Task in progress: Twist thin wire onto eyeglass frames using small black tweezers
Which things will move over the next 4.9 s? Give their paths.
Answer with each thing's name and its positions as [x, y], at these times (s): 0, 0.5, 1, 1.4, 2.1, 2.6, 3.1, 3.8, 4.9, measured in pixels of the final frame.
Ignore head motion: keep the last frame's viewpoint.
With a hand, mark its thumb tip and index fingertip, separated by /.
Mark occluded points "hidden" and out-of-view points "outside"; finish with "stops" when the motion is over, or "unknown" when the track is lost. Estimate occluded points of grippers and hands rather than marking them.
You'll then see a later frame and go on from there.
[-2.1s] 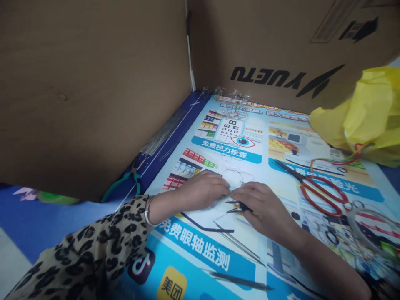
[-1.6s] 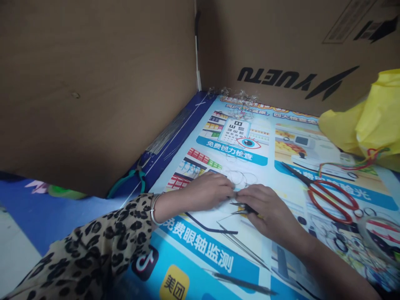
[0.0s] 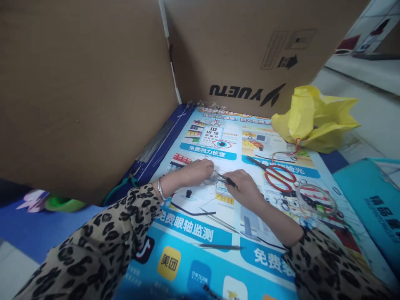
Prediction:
yellow-handled black-tipped pliers: [229, 182] [228, 181] [231, 179] [235, 176] [238, 166] [237, 166] [244, 170] stops
left hand: [209, 176]/[209, 178] [208, 163]/[208, 165] [218, 185]/[219, 167] [219, 188]/[220, 169] [224, 191]/[224, 173] [229, 189]/[227, 172] [221, 183]/[225, 167] [221, 181]/[225, 167] [113, 107]/[133, 132]
right hand: [227, 184]/[221, 179] [227, 184]/[221, 180] [228, 181]/[225, 179] [230, 177]/[227, 171] [232, 166]/[235, 162] [237, 166]/[237, 159] [221, 175]/[213, 166] [227, 170]/[218, 163] [232, 168]/[224, 165]

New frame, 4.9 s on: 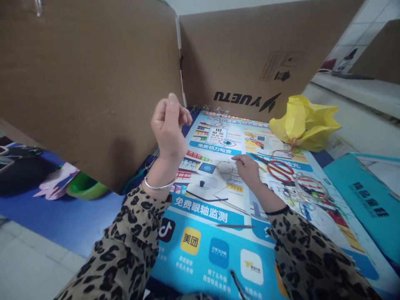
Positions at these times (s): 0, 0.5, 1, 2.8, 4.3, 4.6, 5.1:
right hand: [240, 162]/[232, 160] [239, 160]/[234, 157] [240, 156]/[238, 152] [241, 209]/[238, 210] [240, 195]/[237, 196] [232, 190]/[231, 195] [239, 191]/[236, 194]

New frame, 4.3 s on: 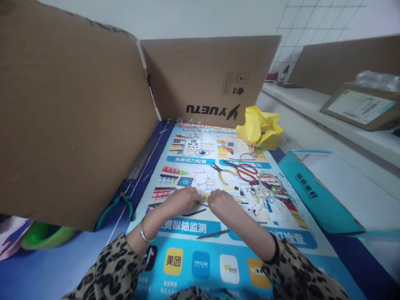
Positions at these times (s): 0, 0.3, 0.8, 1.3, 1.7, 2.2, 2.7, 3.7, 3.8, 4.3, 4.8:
looped thin wire frame: [203, 178] [203, 178] [203, 178] [203, 178] [203, 178] [203, 178] [203, 178] [202, 170] stops
right hand: [216, 203]/[213, 205] [209, 200]/[208, 204] [214, 200]/[213, 203] [218, 190]/[216, 191] [217, 158]/[216, 160] [210, 160]/[209, 162] [211, 164]/[207, 164] [206, 161]/[208, 160] [207, 161]/[208, 161] [206, 163]/[209, 161] [205, 159]/[205, 157]

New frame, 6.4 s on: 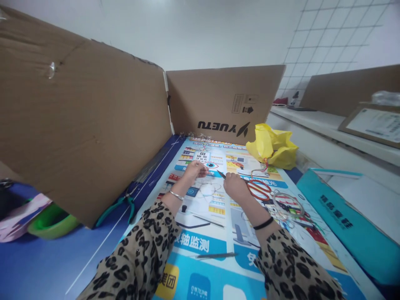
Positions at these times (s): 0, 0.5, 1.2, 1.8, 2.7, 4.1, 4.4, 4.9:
left hand: [206, 165]/[203, 166] [205, 165]/[203, 167] [208, 170]/[205, 170] [207, 172]/[206, 172] [212, 170]/[212, 171] [212, 178]/[211, 178] stops

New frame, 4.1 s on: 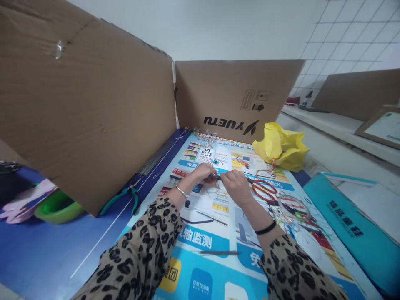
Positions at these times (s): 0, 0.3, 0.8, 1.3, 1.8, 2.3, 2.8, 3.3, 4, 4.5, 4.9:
left hand: [218, 175]/[216, 175] [218, 175]/[216, 176] [217, 176]/[217, 177] [218, 176]/[217, 177] [217, 171]/[218, 174] [220, 174]/[223, 178] [221, 174]/[223, 177] [214, 167]/[216, 171] [206, 172]/[204, 174] [216, 185]/[215, 188] [228, 202]/[228, 208]

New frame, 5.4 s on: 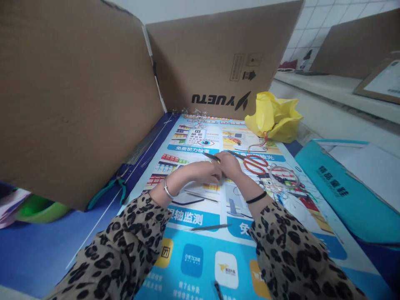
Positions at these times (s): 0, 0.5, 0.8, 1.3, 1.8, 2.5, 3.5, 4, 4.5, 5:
yellow-handled black-tipped pliers: [214, 157] [230, 133] outside hidden hidden hidden outside [214, 154] [214, 166] [220, 166]
looped thin wire frame: hidden hidden hidden hidden hidden hidden hidden [214, 172] [208, 173] [199, 166]
right hand: [212, 161]/[213, 160] [226, 138]/[226, 137] outside/[369, 74] unknown

